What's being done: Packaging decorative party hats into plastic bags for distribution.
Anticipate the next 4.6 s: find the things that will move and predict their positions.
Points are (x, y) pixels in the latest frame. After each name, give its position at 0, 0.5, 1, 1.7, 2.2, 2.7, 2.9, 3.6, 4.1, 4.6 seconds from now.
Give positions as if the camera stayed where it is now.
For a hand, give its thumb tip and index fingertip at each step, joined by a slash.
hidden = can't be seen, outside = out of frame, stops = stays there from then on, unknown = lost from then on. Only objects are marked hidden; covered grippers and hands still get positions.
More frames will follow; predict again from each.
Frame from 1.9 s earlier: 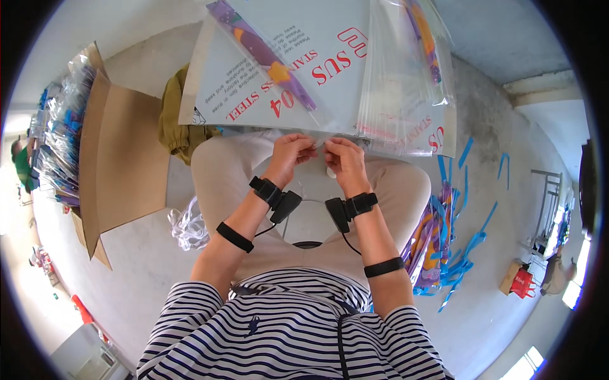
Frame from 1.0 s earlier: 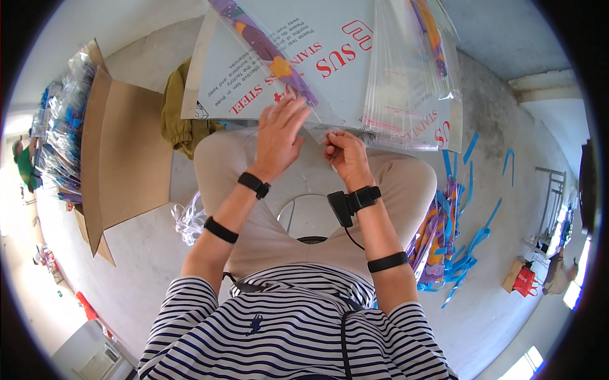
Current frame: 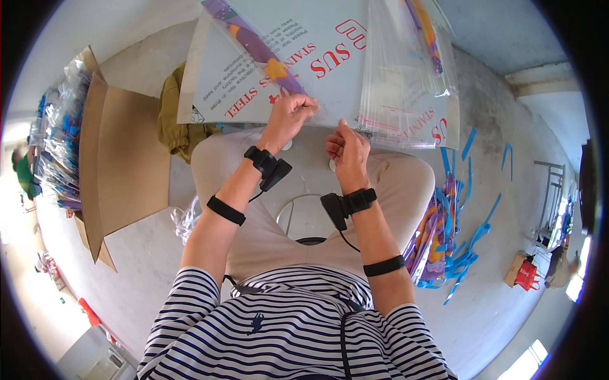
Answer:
left hand: (317, 108)/(317, 109) (309, 144)/(306, 139) (309, 138)/(310, 135) (304, 138)/(304, 133) (310, 140)/(305, 136) (306, 141)/(298, 137) (308, 141)/(303, 136) (284, 170)/(279, 166) (284, 175)/(281, 172) (287, 161)/(294, 141)
right hand: (342, 122)/(336, 130) (328, 134)/(319, 131) (320, 137)/(310, 130) (313, 121)/(313, 130) (311, 123)/(311, 128) (309, 124)/(310, 130) (309, 124)/(310, 130) (330, 119)/(329, 126) (337, 119)/(342, 125) (337, 126)/(343, 126)

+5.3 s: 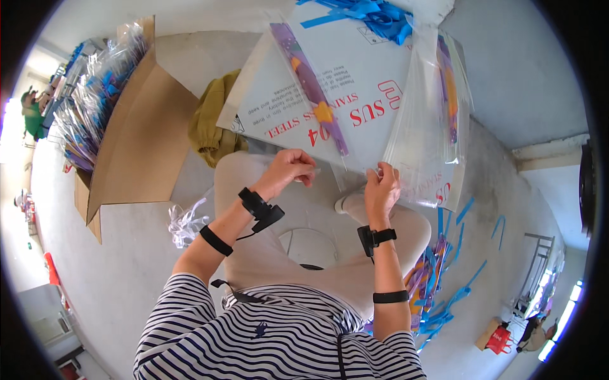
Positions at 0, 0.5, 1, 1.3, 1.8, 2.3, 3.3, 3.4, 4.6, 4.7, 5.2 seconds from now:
left hand: (312, 168)/(313, 167) (318, 175)/(319, 175) (336, 145)/(340, 131) (332, 154)/(339, 141) (332, 180)/(337, 165) (328, 163)/(325, 162) (319, 159)/(309, 160) (318, 158)/(308, 160) (312, 139)/(312, 130) (326, 136)/(333, 123) (329, 141)/(339, 125)
right hand: (370, 173)/(376, 170) (332, 186)/(334, 185) (332, 208)/(336, 208) (352, 203)/(359, 199) (359, 182)/(355, 160) (356, 161)/(356, 156) (344, 151)/(349, 144) (345, 151)/(348, 143) (347, 153)/(346, 139) (347, 156)/(345, 144) (347, 154)/(347, 146)

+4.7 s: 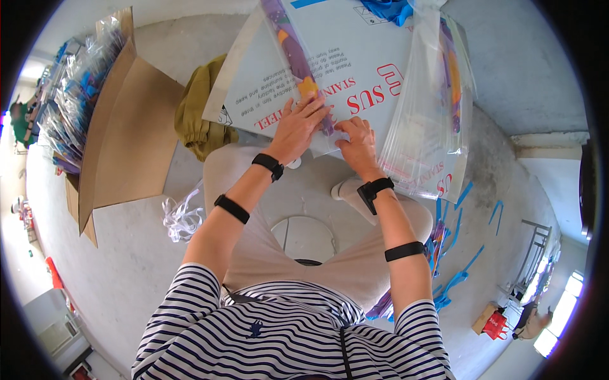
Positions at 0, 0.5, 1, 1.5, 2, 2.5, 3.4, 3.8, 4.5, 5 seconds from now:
left hand: (317, 121)/(325, 108) (320, 126)/(331, 109) (312, 125)/(323, 109) (311, 124)/(324, 107) (311, 124)/(322, 108) (316, 125)/(326, 107) (318, 125)/(328, 107) (318, 125)/(328, 107) (320, 125)/(329, 108) (304, 118)/(304, 103)

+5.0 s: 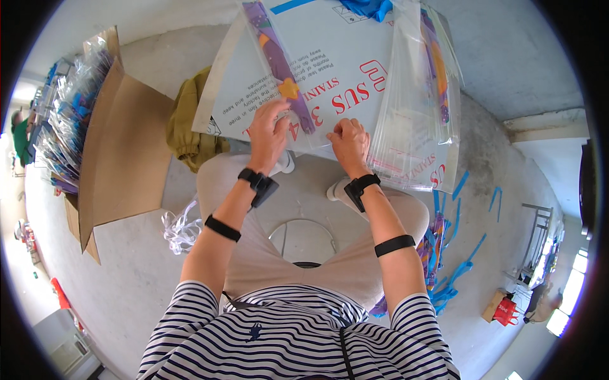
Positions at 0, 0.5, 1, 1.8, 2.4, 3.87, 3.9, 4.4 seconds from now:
purple party hat in clear plastic bag: (281, 68) (282, 69) (278, 74) (292, 157) (288, 175) (207, 156) (206, 156) (197, 150)
left hand: (291, 123)/(289, 108) (303, 148)/(303, 158) (307, 156)/(309, 165) (260, 142)/(272, 140) (173, 117)/(196, 109) (149, 102)/(164, 95) (141, 104)/(157, 96) (130, 115)/(144, 106)
right hand: (330, 136)/(338, 133) (324, 136)/(338, 135) (333, 134)/(346, 139) (344, 215)/(340, 209) (391, 240)/(391, 236) (353, 232)/(345, 232) (357, 231)/(350, 233) (362, 173)/(352, 163)

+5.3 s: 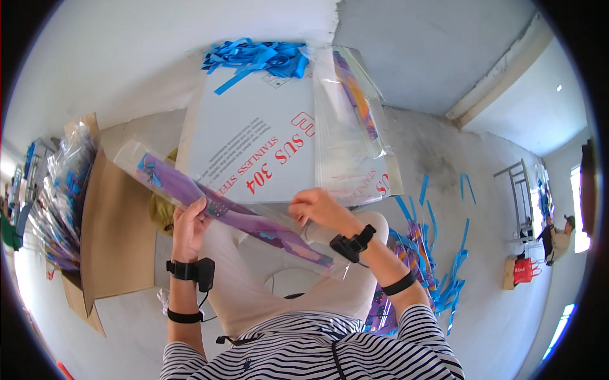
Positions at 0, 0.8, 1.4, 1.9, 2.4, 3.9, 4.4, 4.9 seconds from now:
purple party hat in clear plastic bag: (231, 214) (268, 153) (276, 148) stops
purple and orange party hat in clear plastic bag: (357, 97) (363, 95) (372, 143) (351, 174) (343, 184) (334, 183) (332, 176) (346, 175)
left hand: (202, 199)/(205, 190) (243, 136)/(232, 133) (338, 171)/(338, 171) (345, 200)/(341, 192) (325, 207)/(333, 195) (334, 196)/(336, 189) (337, 196)/(333, 190) (293, 200)/(289, 200)
right hand: (292, 211)/(294, 213) (388, 143)/(392, 147) (377, 208)/(379, 210) (317, 261)/(326, 257) (335, 245)/(331, 241) (363, 240)/(333, 242) (354, 244)/(346, 235) (367, 235)/(358, 225)

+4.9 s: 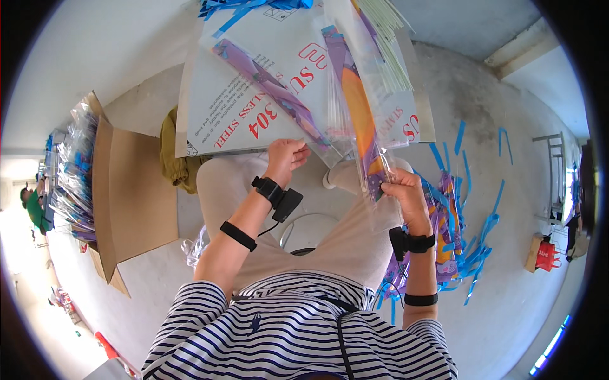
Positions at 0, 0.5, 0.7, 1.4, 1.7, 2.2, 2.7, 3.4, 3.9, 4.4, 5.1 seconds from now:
purple party hat in clear plastic bag: (276, 92) (272, 90) (269, 90) (262, 93) (261, 100) (261, 99) (256, 134) (123, 187) (50, 306) (60, 316) (52, 266)
purple and orange party hat in clear plastic bag: (357, 112) (340, 108) (333, 104) (271, 94) (259, 109) (262, 102) (267, 134) (146, 169) (49, 311) (59, 317) (52, 264)
left hand: (302, 142)/(298, 142) (314, 151)/(312, 155) (312, 152)/(312, 155) (290, 143)/(300, 146) (291, 147)/(295, 149) (290, 151)/(292, 153) (253, 121)/(264, 124) (110, 177)/(108, 162) (46, 325)/(44, 324) (54, 325)/(56, 329) (64, 258)/(67, 262)
right hand: (386, 187)/(376, 173) (373, 179)/(364, 162) (369, 174)/(360, 160) (309, 160)/(310, 142) (337, 164)/(350, 152) (318, 164)/(320, 170) (335, 212)/(329, 207) (315, 187)/(309, 186) (238, 171)/(238, 175) (252, 164)/(254, 168) (264, 165)/(267, 169)

